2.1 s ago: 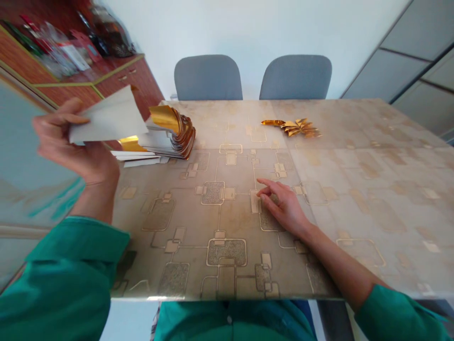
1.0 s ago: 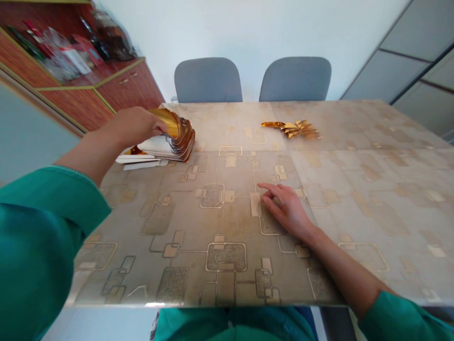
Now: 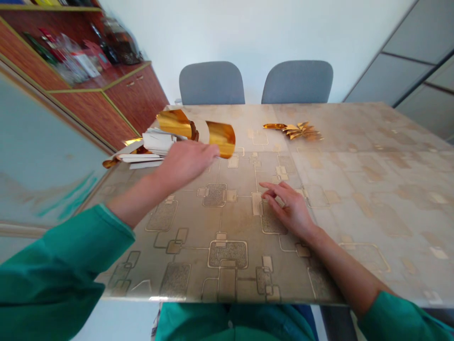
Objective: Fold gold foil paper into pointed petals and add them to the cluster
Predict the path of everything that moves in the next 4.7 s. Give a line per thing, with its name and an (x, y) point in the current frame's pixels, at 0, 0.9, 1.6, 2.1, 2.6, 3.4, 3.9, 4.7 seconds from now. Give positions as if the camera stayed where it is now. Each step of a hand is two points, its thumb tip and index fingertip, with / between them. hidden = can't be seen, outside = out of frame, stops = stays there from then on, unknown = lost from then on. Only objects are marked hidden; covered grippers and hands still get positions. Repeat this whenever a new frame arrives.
gold foil sheet with white back: (221, 139) (264, 203) (247, 215) (252, 215) (255, 214) (256, 212) stops
left hand: (212, 157)/(208, 162) (267, 229)/(265, 228) (228, 206)/(236, 195) (231, 202)/(248, 196) (245, 231)/(250, 231) (234, 221)/(246, 217) (231, 220)/(245, 218) (268, 267)/(267, 221)
right hand: (268, 196)/(260, 185) (272, 189)/(272, 190) (261, 235)/(259, 238) (257, 233)/(259, 237) (261, 220)/(262, 222) (258, 204)/(261, 208) (256, 203)/(261, 205) (257, 197)/(262, 200)

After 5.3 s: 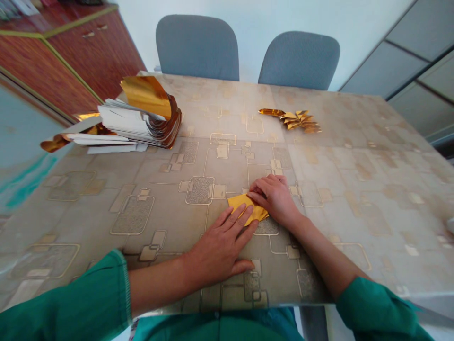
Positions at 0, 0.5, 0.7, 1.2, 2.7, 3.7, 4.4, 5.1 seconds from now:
left hand: (255, 268)/(258, 224) (253, 264)/(258, 222) (248, 263)/(258, 221) (232, 253)/(240, 226) (245, 217)/(240, 218) (241, 207)/(239, 199) (239, 203)/(236, 198) (254, 246)/(253, 211)
right hand: (249, 191)/(253, 194) (265, 233)/(257, 223) (268, 230)/(261, 222) (264, 225)/(263, 226) (253, 221)/(254, 217) (254, 203)/(253, 205) (252, 201)/(255, 204) (253, 197)/(257, 201)

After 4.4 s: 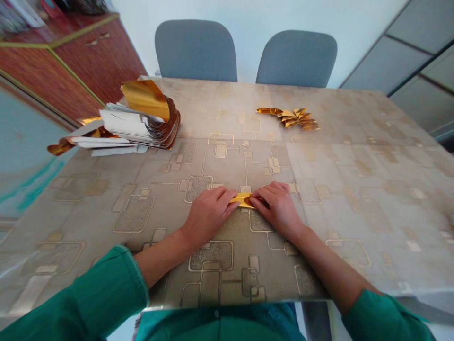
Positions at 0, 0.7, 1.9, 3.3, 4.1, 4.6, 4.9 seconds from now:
left hand: (237, 201)/(234, 196) (253, 243)/(251, 208) (254, 245)/(250, 206) (252, 240)/(250, 202) (238, 242)/(246, 206) (230, 237)/(241, 206) (226, 233)/(235, 206)
right hand: (250, 198)/(253, 202) (251, 195)/(255, 199) (252, 192)/(256, 195) (249, 227)/(246, 198) (250, 229)/(249, 199) (251, 232)/(246, 207) (256, 231)/(251, 208)

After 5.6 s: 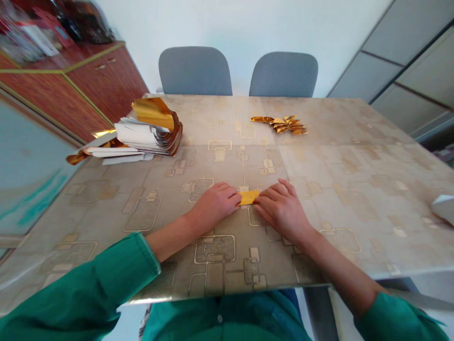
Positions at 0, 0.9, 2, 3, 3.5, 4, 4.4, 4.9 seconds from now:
left hand: (239, 204)/(237, 203) (236, 190)/(236, 192) (238, 204)/(234, 206) (238, 204)/(236, 204) (239, 204)/(234, 205) (238, 204)/(231, 203) (237, 204)/(230, 203) (238, 200)/(232, 198)
right hand: (256, 204)/(255, 204) (265, 178)/(261, 188) (251, 206)/(252, 200) (255, 207)/(256, 208) (256, 205)/(258, 209) (256, 204)/(260, 208) (256, 202)/(260, 207) (257, 201)/(262, 202)

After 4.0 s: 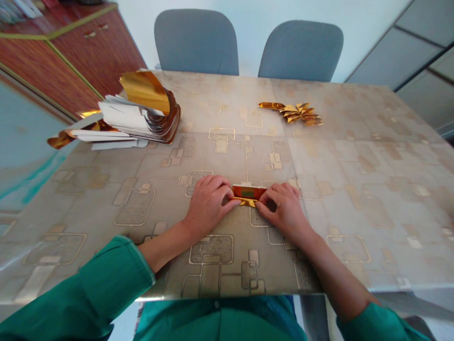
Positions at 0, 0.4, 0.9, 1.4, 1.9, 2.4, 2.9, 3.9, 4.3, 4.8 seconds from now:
left hand: (238, 201)/(231, 200) (238, 200)/(230, 200) (239, 197)/(233, 195) (249, 220)/(252, 204) (240, 224)/(247, 206) (241, 229)/(246, 205) (239, 228)/(244, 205) (235, 220)/(241, 212) (237, 230)/(241, 213) (237, 232)/(243, 212)
right hand: (259, 202)/(263, 206) (259, 200)/(263, 206) (259, 199)/(265, 201) (259, 199)/(263, 200) (259, 201)/(263, 200) (252, 210)/(248, 204) (274, 217)/(260, 204) (257, 194)/(254, 195) (255, 206)/(250, 205) (255, 206)/(248, 202)

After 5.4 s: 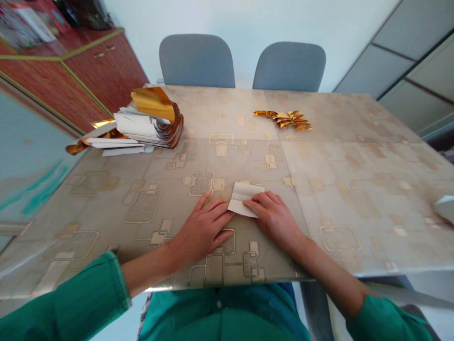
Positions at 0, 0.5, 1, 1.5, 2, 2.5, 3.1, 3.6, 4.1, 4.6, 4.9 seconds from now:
gold foil sheet with white back: (245, 199) (247, 203) (248, 205) (247, 205) (248, 204) (249, 206) stops
left hand: (232, 229)/(234, 217) (243, 226)/(247, 207) (240, 230)/(243, 209) (236, 226)/(240, 206) (239, 230)/(241, 210) (241, 230)/(242, 210) (239, 230)/(241, 210) (230, 221)/(233, 212) (240, 223)/(244, 205) stops
right hand: (255, 210)/(244, 204) (256, 213)/(244, 206) (272, 217)/(259, 207) (262, 217)/(256, 208) (251, 196)/(249, 183) (253, 192)/(251, 193) (254, 201)/(250, 204) (252, 202)/(250, 204) (249, 211)/(245, 201) (249, 213)/(247, 200) (254, 210)/(250, 199)

